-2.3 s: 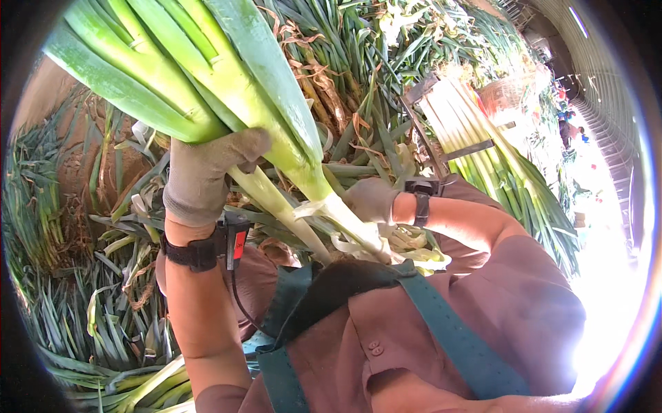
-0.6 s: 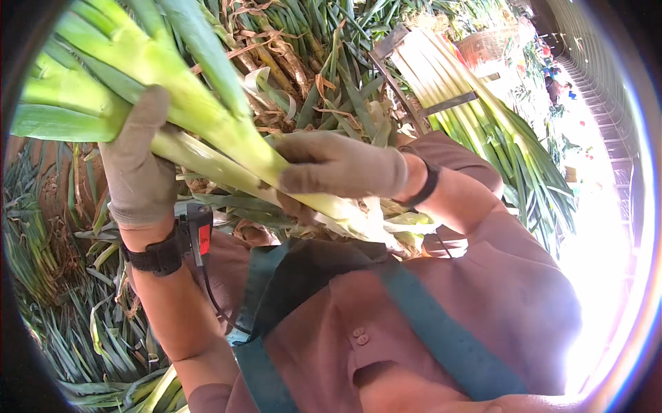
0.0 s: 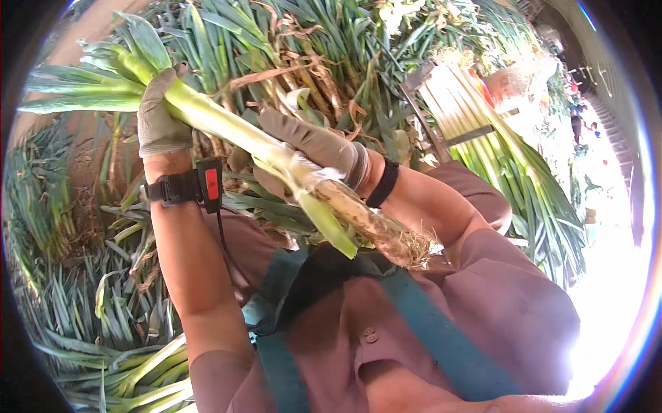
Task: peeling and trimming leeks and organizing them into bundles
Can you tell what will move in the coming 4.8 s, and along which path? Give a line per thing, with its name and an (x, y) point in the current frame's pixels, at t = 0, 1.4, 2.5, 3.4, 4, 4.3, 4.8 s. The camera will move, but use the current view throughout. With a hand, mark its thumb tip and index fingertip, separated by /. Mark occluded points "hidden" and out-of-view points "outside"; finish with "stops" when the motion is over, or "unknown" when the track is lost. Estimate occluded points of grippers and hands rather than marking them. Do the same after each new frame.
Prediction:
pair of leeks with long green leaves: (233, 129) (159, 146) outside hidden hidden hidden hidden
thick leek with roots: hidden hidden hidden (210, 100) (211, 106) (209, 102) (255, 141)
left hand: (162, 77)/(169, 69) (108, 108)/(110, 108) outside (39, 161)/(47, 127) (116, 128)/(120, 120) (116, 136)/(119, 130) (182, 112)/(192, 114)
right hand: (262, 117)/(242, 166) (370, 190)/(358, 176) (343, 55)/(333, 54) (269, 126)/(268, 117) (220, 167)/(226, 156) (232, 143)/(236, 138) (374, 222)/(352, 191)

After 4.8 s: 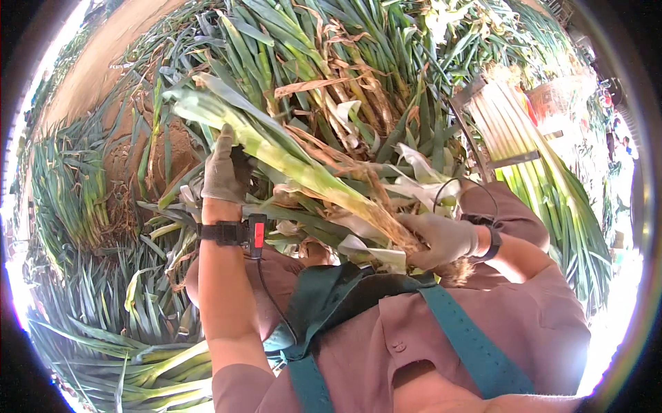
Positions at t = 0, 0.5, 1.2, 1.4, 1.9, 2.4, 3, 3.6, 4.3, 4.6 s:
thick leek with roots: (300, 170) (345, 160) (317, 197) (319, 200) (331, 200) (323, 211) (327, 222) (330, 195) (339, 205) (342, 195)
left hand: (228, 129)/(238, 130) (293, 152)/(295, 140) (276, 156)/(283, 151) (279, 160)/(286, 156) (279, 165)/(286, 151) (269, 187)/(285, 159) (267, 216)/(280, 167) (294, 156)/(300, 153) (287, 157)/(294, 156) (296, 150)/(298, 147)
right hand: (403, 257)/(387, 223) (342, 183)/(349, 161) (323, 227)/(319, 199) (358, 255)/(354, 226) (389, 225)/(392, 195) (342, 215)/(341, 189) (359, 220)/(357, 201) (349, 206)/(352, 191) (421, 266)/(420, 253) (380, 243)/(381, 223)

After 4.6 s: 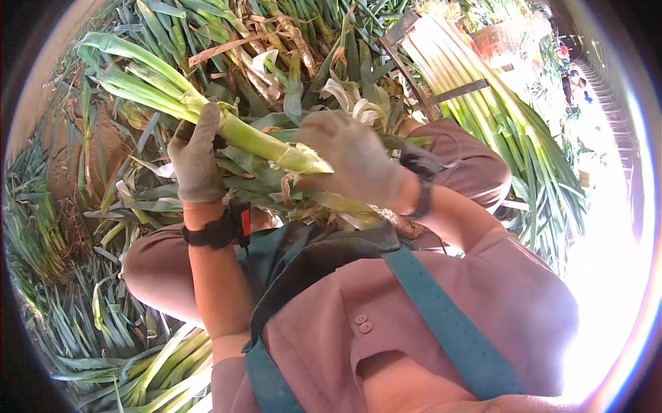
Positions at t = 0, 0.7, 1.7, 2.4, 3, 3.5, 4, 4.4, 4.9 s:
thick leek with roots: (267, 147) (261, 132) (279, 65) (259, 95) (270, 68) (253, 93) (205, 129) (194, 160) (214, 164)
left hand: (208, 107)/(213, 105) (227, 109)/(237, 112) (257, 83)/(259, 74) (307, 162)/(296, 162) (303, 115)/(300, 126) (226, 109)/(233, 94) (188, 121)/(166, 99) (169, 171)/(159, 134) (104, 164)/(130, 144)
right hand: (314, 191)/(311, 168) (324, 188)/(329, 161) (354, 118)/(320, 120) (357, 133)/(322, 123) (348, 130)/(349, 89) (361, 123)/(320, 119) (287, 134)/(273, 102) (268, 136)/(263, 114) (352, 101)/(356, 94)

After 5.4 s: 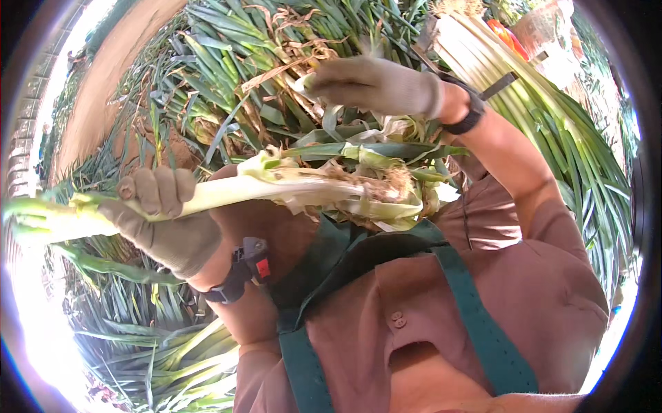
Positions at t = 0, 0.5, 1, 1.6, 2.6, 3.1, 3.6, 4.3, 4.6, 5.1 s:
thick leek with roots: (222, 192) (250, 188) (236, 189) (258, 192) (344, 33) outside outside (595, 52) hidden (562, 104)
left hand: (101, 208)/(130, 201) (149, 164)/(172, 167) (144, 174)/(159, 181) (168, 163)/(177, 174) (309, 136)/(302, 123) (246, 124)/(232, 117) (266, 78)/(251, 68) (470, 18)/(466, 9) (483, 48)/(485, 43) (492, 64)/(489, 62)
right hand: (333, 98)/(340, 97) (257, 169)/(268, 218) (349, 185)/(332, 206) (460, 255)/(457, 245) (339, 73)/(346, 56) outside/(411, 2) outside unknown

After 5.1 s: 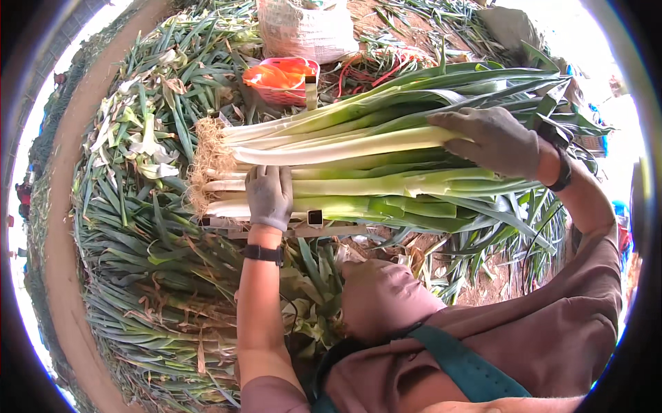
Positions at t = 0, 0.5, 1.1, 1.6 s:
thick leek with roots: (388, 141) (358, 143) (372, 151) (371, 155)
left hand: (285, 168)/(281, 167) (285, 170)/(277, 169) (289, 157)/(272, 152) (290, 163)/(274, 148)
right hand: (453, 145)/(437, 118) (396, 154)/(375, 127) (417, 189)/(395, 152) (414, 185)/(399, 137)

